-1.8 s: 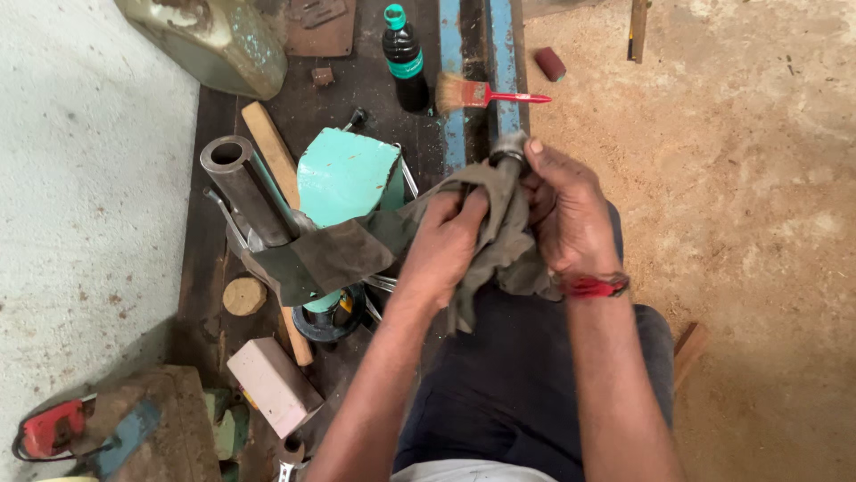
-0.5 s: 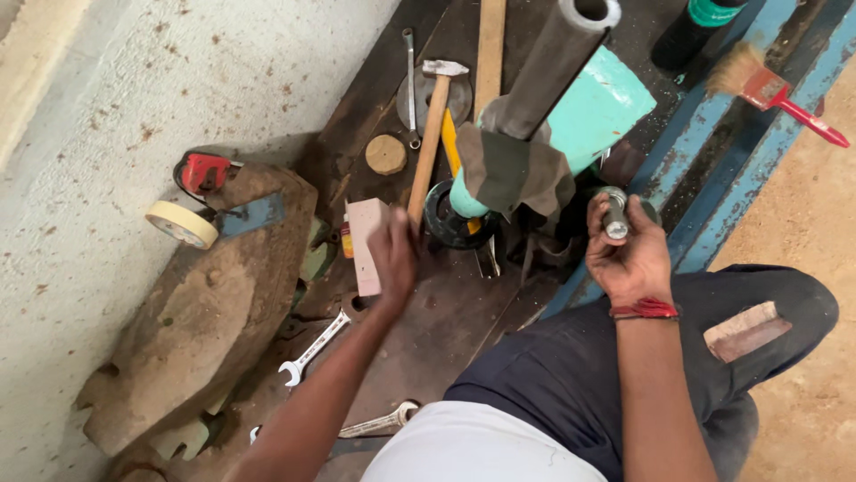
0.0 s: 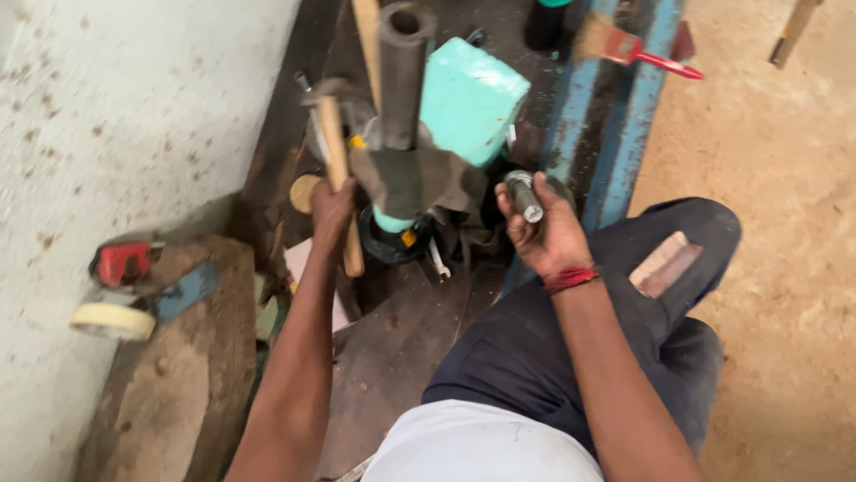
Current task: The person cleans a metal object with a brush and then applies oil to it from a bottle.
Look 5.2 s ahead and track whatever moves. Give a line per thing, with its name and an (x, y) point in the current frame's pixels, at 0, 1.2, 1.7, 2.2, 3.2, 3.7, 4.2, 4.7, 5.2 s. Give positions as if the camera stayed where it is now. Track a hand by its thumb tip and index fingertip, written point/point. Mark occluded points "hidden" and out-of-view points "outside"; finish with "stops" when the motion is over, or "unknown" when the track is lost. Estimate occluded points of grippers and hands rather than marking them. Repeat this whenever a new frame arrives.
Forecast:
steel lathe live center: (524, 195) hidden (573, 165) (566, 138) (578, 95) (580, 97) (598, 104) (596, 115) (586, 129)
wooden-handled hammer: (337, 167) (614, 138) (646, 127) (701, 180) (734, 212) (683, 219) (682, 207) (669, 233) (662, 240)
left hand: (352, 179)/(341, 184) (598, 163)/(601, 170) (581, 109)/(579, 151) (584, 133)/(576, 129) (591, 100)/(588, 62) (595, 90)/(591, 54) (607, 106)/(611, 67) (603, 115)/(609, 78) (588, 123)/(604, 86)
right hand: (543, 174)/(512, 180) (567, 177)/(541, 175) (576, 194)/(582, 175) (649, 202)/(641, 201) (688, 257)/(752, 196) (646, 267)/(701, 205) (644, 264)/(693, 199) (629, 262)/(669, 199) (628, 260)/(664, 199)

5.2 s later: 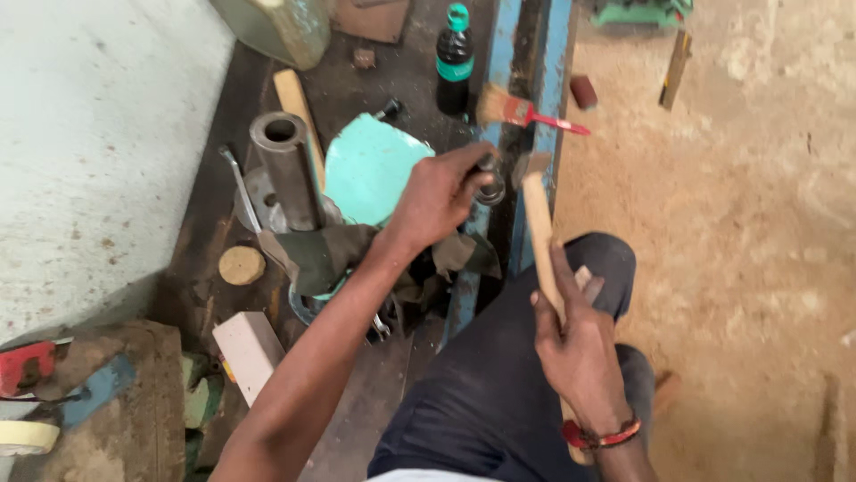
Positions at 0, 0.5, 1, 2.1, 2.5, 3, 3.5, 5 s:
steel lathe live center: (488, 178) (484, 182) (512, 206) (513, 208) (489, 183) (484, 173) (482, 191) (488, 160)
wooden-handled hammer: (548, 274) (550, 278) (584, 248) (564, 228) (573, 245) (535, 269) (535, 286) (616, 249)
left hand: (490, 173)/(497, 142) (488, 170)/(487, 142) (478, 174)/(490, 150) (521, 203)/(517, 153) (496, 191)/(492, 160) (490, 182)/(490, 147) (490, 183)/(487, 147) (491, 167)/(487, 129)
right hand: (540, 292)/(562, 234) (537, 293)/(558, 240) (559, 252)/(561, 234) (513, 251)/(542, 216) (539, 274)/(576, 236) (525, 299)/(549, 238) (529, 306)/(547, 241) (562, 313)/(597, 267)

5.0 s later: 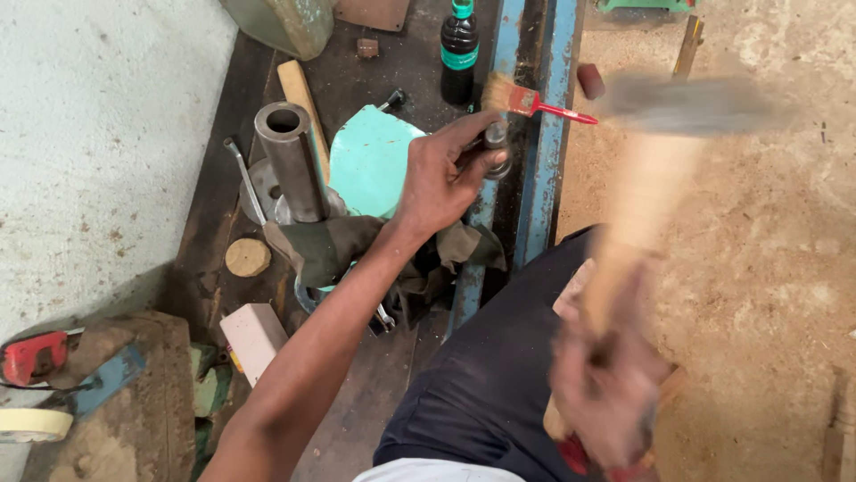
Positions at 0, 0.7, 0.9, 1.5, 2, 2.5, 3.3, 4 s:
steel lathe live center: (496, 147) (480, 139) (484, 146) (543, 225) (563, 241) (575, 259) (568, 274) (497, 222)
wooden-handled hammer: (629, 241) (560, 288) (575, 291) (574, 260) (579, 245) (573, 264) (582, 284) (611, 287)
left hand: (500, 155)/(496, 115) (495, 143)/(487, 104) (486, 151)/(484, 114) (540, 229)/(568, 186) (555, 256)/(576, 210) (580, 309)/(595, 216) (574, 322)/(584, 241) (469, 179)/(534, 196)
right hand: (572, 306)/(609, 259) (551, 316)/(575, 255) (554, 285)/(565, 260) (577, 238)/(552, 216) (584, 243)/(564, 213) (589, 268)/(579, 243) (593, 276)/(571, 240) (581, 306)/(591, 279)

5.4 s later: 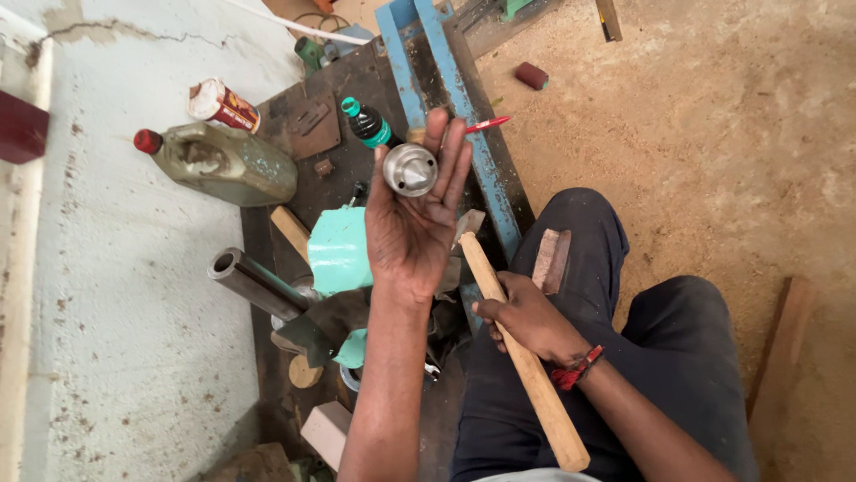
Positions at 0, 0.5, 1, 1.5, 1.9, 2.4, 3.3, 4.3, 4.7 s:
steel lathe live center: (411, 170) (393, 174) (390, 180) (394, 181) (395, 182) (418, 181) (442, 174) (424, 149) (469, 123)
wooden-handled hammer: (515, 335) (522, 338) (526, 342) (524, 339) (524, 340) (522, 344) (521, 353) (460, 306) (385, 242)
left hand: (376, 150)/(423, 121) (362, 154)/(411, 125) (364, 161)/(402, 137) (363, 161)/(409, 135) (369, 163)/(408, 136) (390, 158)/(439, 137) (412, 154)/(465, 131) (393, 127)/(441, 107) (442, 104)/(495, 78)
right hand: (476, 305)/(481, 300) (481, 306)/(488, 302) (482, 308)/(489, 307) (483, 307)/(488, 308) (483, 306)/(489, 307) (479, 308)/(487, 308) (477, 307)/(486, 310) (460, 208)/(470, 183) (476, 167)/(479, 89)

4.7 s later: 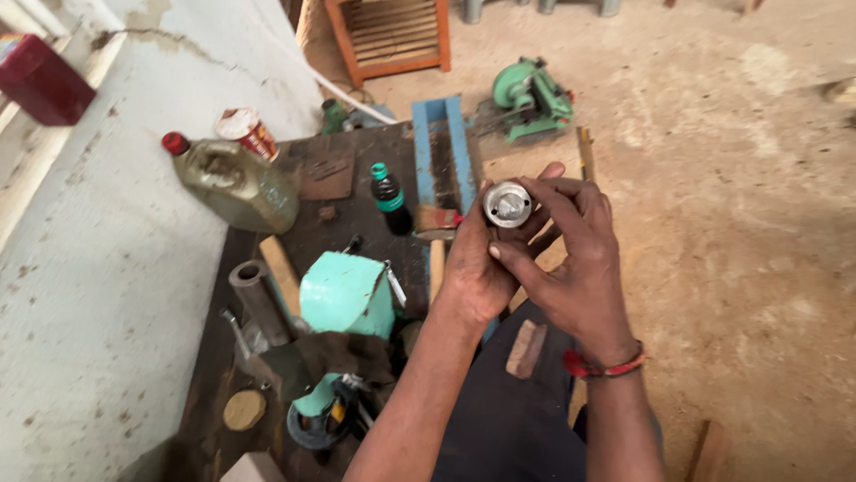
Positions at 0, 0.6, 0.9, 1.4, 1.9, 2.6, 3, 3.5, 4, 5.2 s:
steel lathe live center: (508, 206) (546, 212) (539, 214) (521, 214) (516, 217) (492, 217) (484, 217) (474, 220) (471, 219) (456, 225)
left hand: (484, 184)/(534, 177) (516, 178)/(593, 183) (510, 182)/(581, 183) (494, 185)/(562, 183) (495, 189)/(548, 189) (464, 188)/(528, 185) (456, 190)/(524, 177) (453, 194)/(519, 185) (442, 195)/(507, 191) (427, 200)/(484, 191)
right hand: (509, 244)/(533, 184) (528, 240)/(572, 190) (524, 244)/(561, 192) (509, 241)/(541, 190) (504, 246)/(535, 195) (483, 245)/(516, 197) (475, 244)/(508, 200) (467, 247)/(498, 206) (459, 246)/(493, 205) (446, 254)/(480, 211)

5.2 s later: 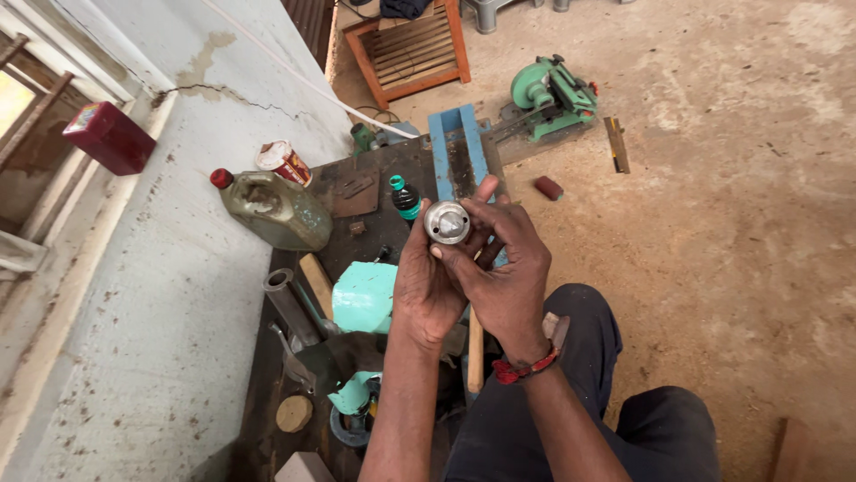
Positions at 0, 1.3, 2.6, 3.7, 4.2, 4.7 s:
steel lathe live center: (447, 224) (441, 235) (446, 237) (471, 250) (465, 249) (469, 241)
left hand: (419, 203)/(473, 190) (428, 217)/(472, 199) (432, 223)/(472, 209) (451, 227)/(481, 233) stops
right hand: (438, 250)/(464, 208) (435, 260)/(451, 216) (438, 263)/(451, 220) (459, 271)/(474, 225) (447, 274)/(466, 229) (455, 265)/(473, 226)

